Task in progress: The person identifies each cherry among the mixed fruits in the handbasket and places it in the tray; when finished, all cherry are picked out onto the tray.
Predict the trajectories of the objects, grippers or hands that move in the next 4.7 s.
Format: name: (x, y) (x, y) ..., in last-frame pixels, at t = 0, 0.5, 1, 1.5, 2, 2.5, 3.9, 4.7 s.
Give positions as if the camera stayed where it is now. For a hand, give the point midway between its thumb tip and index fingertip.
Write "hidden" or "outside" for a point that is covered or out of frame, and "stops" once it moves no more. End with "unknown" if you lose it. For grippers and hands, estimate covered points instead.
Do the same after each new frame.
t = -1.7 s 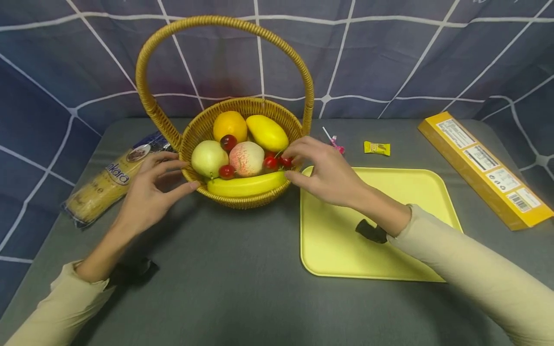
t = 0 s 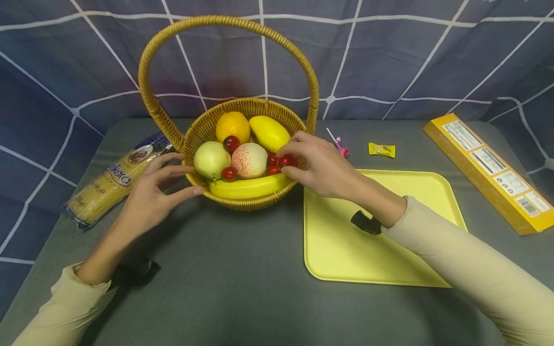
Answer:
red cherry: (286, 161) (327, 178) (342, 201) (342, 203) (348, 207) stops
right hand: (278, 164) (323, 183) (340, 206) (340, 207) (335, 187) (288, 163) (283, 166) (284, 167)

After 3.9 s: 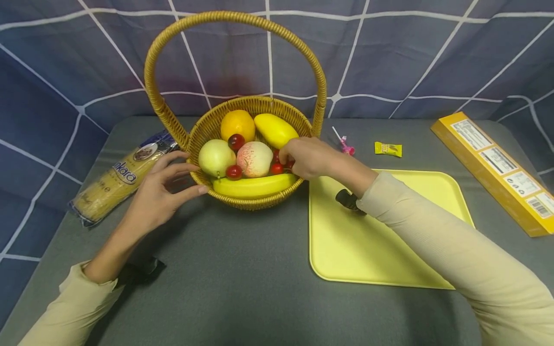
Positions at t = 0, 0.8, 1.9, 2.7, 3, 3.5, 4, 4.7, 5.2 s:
red cherry: (290, 162) (288, 162) (297, 160) (316, 167) (334, 177) (375, 198) (385, 205) (378, 212) (378, 212)
right hand: (289, 165) (290, 166) (286, 163) (307, 169) (327, 183) (372, 202) (380, 211) (367, 197) (318, 182)

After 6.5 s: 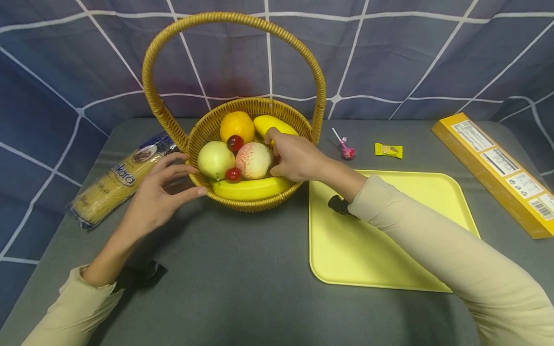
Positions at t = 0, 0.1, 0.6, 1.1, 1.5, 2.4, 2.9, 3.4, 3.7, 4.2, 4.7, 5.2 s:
red cherry: hidden hidden hidden (276, 163) (281, 158) (310, 162) (366, 188) (402, 206) (401, 210) (396, 216) hidden hidden
right hand: (267, 157) (266, 157) (266, 158) (264, 156) (267, 162) (302, 164) (359, 190) (396, 211) (394, 214) (393, 208) (356, 189) (291, 162)

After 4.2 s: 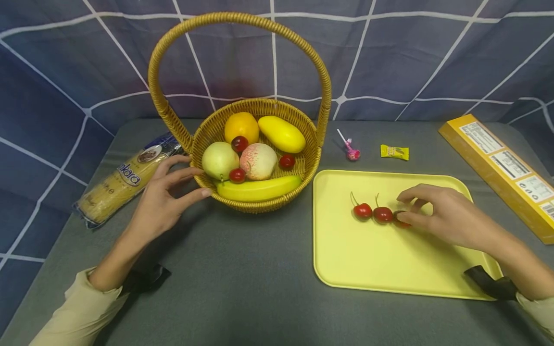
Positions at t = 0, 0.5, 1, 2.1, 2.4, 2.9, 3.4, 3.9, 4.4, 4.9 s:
red cherry: (287, 161) (287, 161) (287, 161) (290, 164) (291, 165) (291, 162) (298, 164) (346, 185) (406, 201) (421, 211)
right hand: (399, 210) (361, 191) (295, 163) (283, 169) (283, 167) (284, 164) (290, 164) (341, 189) (403, 206) (422, 214)

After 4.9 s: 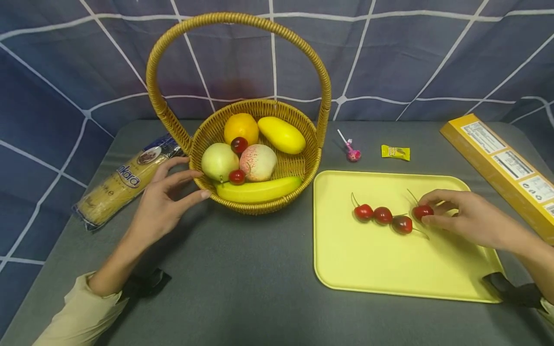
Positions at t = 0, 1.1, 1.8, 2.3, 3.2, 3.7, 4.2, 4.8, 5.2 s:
red cherry: (237, 177) (237, 177) (237, 177) (237, 176) (285, 180) (348, 207) (380, 232) (376, 235) (374, 238)
right hand: (423, 215) (347, 205) (237, 182) (230, 180) (279, 184) (346, 214) (379, 240) (375, 240) (375, 234)

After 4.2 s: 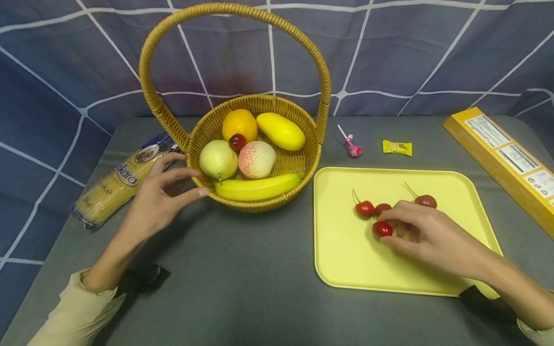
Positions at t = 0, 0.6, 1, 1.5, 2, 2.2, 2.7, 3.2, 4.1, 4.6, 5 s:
red cherry: (382, 230) (378, 232) (375, 235) (374, 249) stops
red cherry: (237, 142) (237, 142) (237, 142) (237, 142) (237, 142) (237, 142) (237, 143) (236, 144) (247, 142) (268, 160) (311, 181)
right hand: (380, 238) (376, 238) (377, 231) (341, 206) (261, 155) (241, 139) (228, 146) (231, 147) (238, 144) (259, 163) (302, 190)

